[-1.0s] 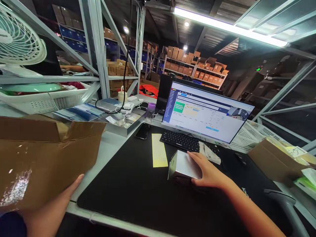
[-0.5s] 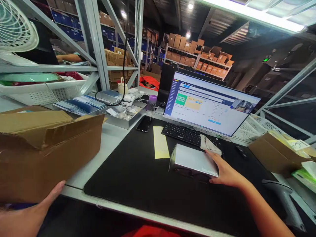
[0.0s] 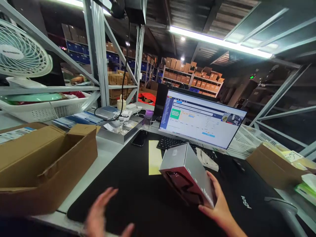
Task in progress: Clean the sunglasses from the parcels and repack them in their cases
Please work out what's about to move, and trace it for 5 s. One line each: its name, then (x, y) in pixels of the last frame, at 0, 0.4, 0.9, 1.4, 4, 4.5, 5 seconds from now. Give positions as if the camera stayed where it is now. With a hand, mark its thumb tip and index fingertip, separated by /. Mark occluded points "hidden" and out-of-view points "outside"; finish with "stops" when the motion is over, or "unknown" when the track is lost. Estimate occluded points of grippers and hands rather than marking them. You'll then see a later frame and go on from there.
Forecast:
silver box sleeve with sunglasses print: (188, 176) (168, 160) (183, 181) (179, 171) (142, 157) (136, 146) (140, 142)
red and silver inner box tray: hidden hidden (197, 189) (209, 179) hidden hidden (188, 203)
left hand: (130, 216)/(107, 190) (162, 184)/(148, 156) (158, 187)/(174, 163) (161, 177)/(175, 158) (131, 164)/(149, 158) (139, 153)/(156, 155) unknown
right hand: (199, 205)/(208, 174) (181, 208)/(185, 176) (199, 189)/(201, 190) (225, 187)/(228, 189) unknown

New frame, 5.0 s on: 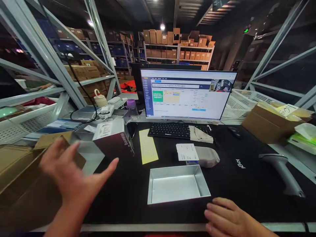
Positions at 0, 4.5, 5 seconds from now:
red and silver inner box tray: (178, 184) (171, 163) (169, 148)

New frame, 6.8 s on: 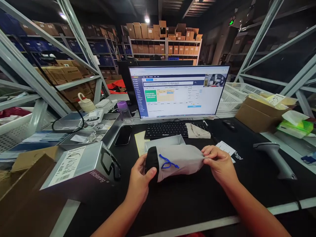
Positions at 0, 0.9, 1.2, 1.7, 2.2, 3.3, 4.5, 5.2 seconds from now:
grey pouch with blue drawstring: (180, 161) (171, 177) (165, 192) (162, 186) (180, 191) (221, 151) (197, 145) (197, 145)
black zippered sunglasses case: (168, 163) (165, 181) (157, 196) (145, 195) (163, 202) (156, 175) (191, 172) (187, 172)
left hand: (156, 167)/(152, 154) (144, 175)/(151, 172) (137, 189)/(142, 179) (132, 218)/(132, 185) (171, 222)/(152, 180) (128, 193)/(141, 179) (173, 212)/(167, 167) (178, 180)/(174, 150)
right hand: (202, 160)/(208, 160) (201, 189)/(208, 187) (194, 206)/(194, 212) (198, 185)/(192, 174) (190, 159)/(189, 164) (234, 133)/(231, 135) (208, 173)/(196, 146) (203, 155)/(201, 162)

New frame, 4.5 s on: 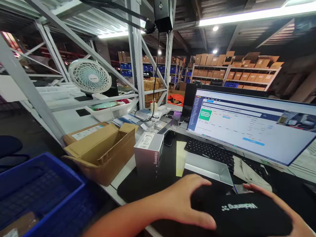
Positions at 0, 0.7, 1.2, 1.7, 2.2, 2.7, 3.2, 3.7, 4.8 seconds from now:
black zippered sunglasses case: (240, 211) (227, 207) (233, 176) (225, 169) (225, 199) (218, 216) (214, 211) (218, 215) (223, 213)
translucent white protective bag: hidden hidden hidden (242, 171) (246, 209) (230, 213) (224, 205) (257, 192) (219, 175)
sunglasses: hidden hidden hidden hidden hidden hidden hidden (257, 193) (218, 180)
left hand: (215, 230)/(213, 185) (217, 208)/(220, 174) (250, 175)/(233, 152) (228, 165)/(231, 167) outside/(238, 221) outside/(224, 233) (219, 229)/(209, 223) (216, 234)/(206, 229) (202, 171)/(198, 158)
right hand: (264, 232)/(250, 186) (262, 202)/(256, 211) (220, 218)/(218, 215) (262, 210)/(249, 201) (237, 219)/(241, 191) (241, 202)/(234, 201) (237, 203)/(231, 199) (282, 193)/(276, 187) (243, 189)/(238, 188)

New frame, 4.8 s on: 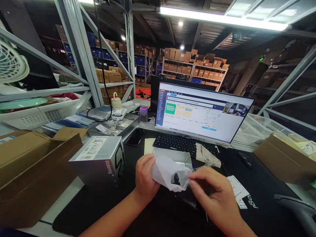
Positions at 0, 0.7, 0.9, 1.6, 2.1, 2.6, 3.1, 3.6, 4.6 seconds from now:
translucent white protective bag: (170, 173) (187, 156) (183, 164) (198, 197) (193, 199) (192, 193) stops
sunglasses: (174, 176) (186, 158) (181, 166) (241, 149) (211, 154) (202, 154) (198, 145) (199, 139) (194, 157)
left hand: (162, 169)/(156, 158) (157, 169)/(153, 146) (158, 163)/(159, 152) (169, 176)/(168, 176) (173, 212)/(173, 203) unknown
right hand: (193, 179)/(189, 180) (204, 167)/(201, 166) (199, 164)/(196, 166) (266, 158)/(265, 154) (234, 156)/(231, 153) (225, 157)/(222, 154) (215, 146)/(212, 148) (218, 142)/(212, 146) (211, 156)/(206, 154)

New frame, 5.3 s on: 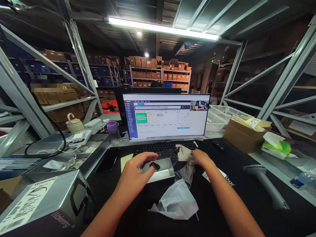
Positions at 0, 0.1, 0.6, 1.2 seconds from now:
sunglasses: (160, 161) (159, 160) (157, 157) (157, 152)
beige cleaning cloth: (185, 153) (184, 153) (184, 152) (191, 148)
left hand: (153, 166)/(158, 156) (152, 166)/(157, 156) (150, 163)/(154, 154) (149, 161)/(153, 151)
right hand: (189, 158)/(191, 154) (190, 158)/(191, 155) (188, 156)/(190, 154) (198, 139)/(194, 140)

